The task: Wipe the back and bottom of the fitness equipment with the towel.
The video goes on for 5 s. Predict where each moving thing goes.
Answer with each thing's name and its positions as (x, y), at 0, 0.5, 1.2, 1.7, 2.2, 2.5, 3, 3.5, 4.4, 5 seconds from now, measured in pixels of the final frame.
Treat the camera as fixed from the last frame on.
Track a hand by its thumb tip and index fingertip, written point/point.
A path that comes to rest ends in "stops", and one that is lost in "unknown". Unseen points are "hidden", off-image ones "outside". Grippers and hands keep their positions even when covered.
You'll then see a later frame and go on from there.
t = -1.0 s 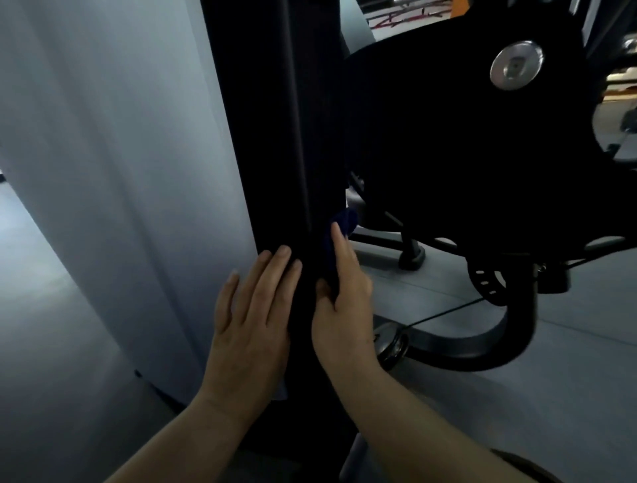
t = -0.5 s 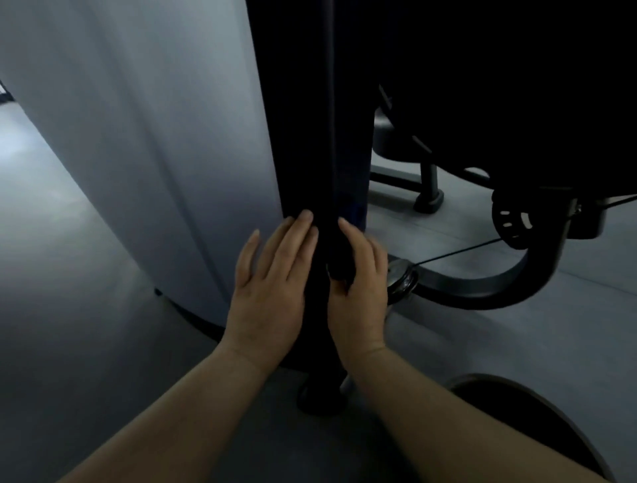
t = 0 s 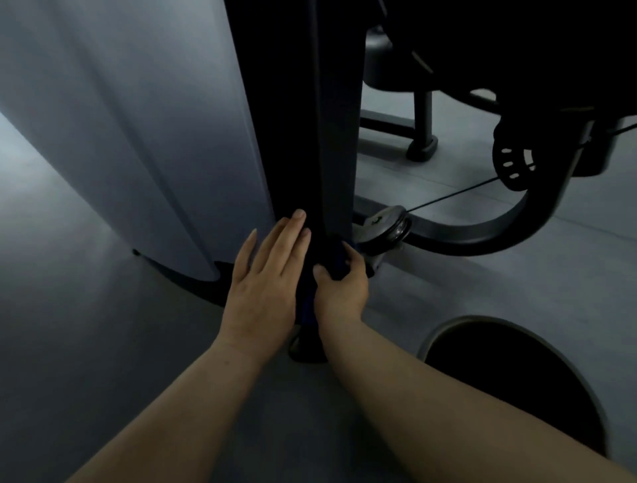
dark blue towel: (331, 263) (309, 311) (337, 277) (344, 260) (351, 277) (353, 283) (346, 275) (325, 330) (284, 318) (284, 302)
left hand: (286, 271)/(297, 228) (281, 293)/(299, 255) (300, 314)/(315, 282) (309, 309)/(322, 272) (297, 325)/(319, 286) (304, 321)/(319, 290) (299, 333)/(317, 295) (300, 322)/(313, 294) (267, 329)/(261, 311) (271, 302)/(271, 292)
right hand: (315, 263)/(341, 238) (304, 302)/(321, 299) (339, 273)/(336, 268) (341, 278)/(350, 246) (378, 327)/(352, 325) (347, 296)/(354, 294) (346, 278)/(349, 264) (332, 315)/(328, 312) (290, 308)/(291, 310) (281, 315)/(295, 288)

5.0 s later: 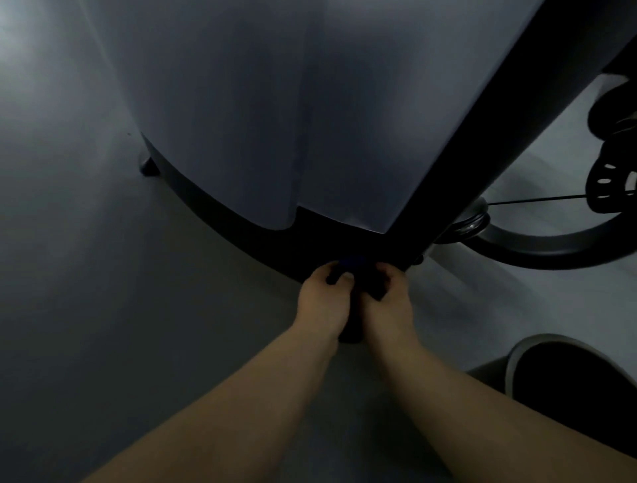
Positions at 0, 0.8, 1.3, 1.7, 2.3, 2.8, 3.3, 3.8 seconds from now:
dark blue towel: (357, 275) (328, 262) (303, 245) (317, 268) (363, 311) (443, 331) (521, 368) (490, 379)
left hand: (347, 272)/(341, 259) (350, 254)/(323, 251) (314, 243)/(296, 233) (329, 274)/(313, 270) (349, 284)/(343, 296) (433, 304)/(421, 314) (533, 325)/(518, 328) (516, 361)/(500, 343)
right hand: (352, 288)/(371, 261) (368, 299)/(358, 263) (357, 305)/(339, 266) (361, 297)/(340, 271) (389, 305)/(383, 298) (477, 290)/(462, 294) (585, 405)/(567, 392) (509, 382)/(504, 370)

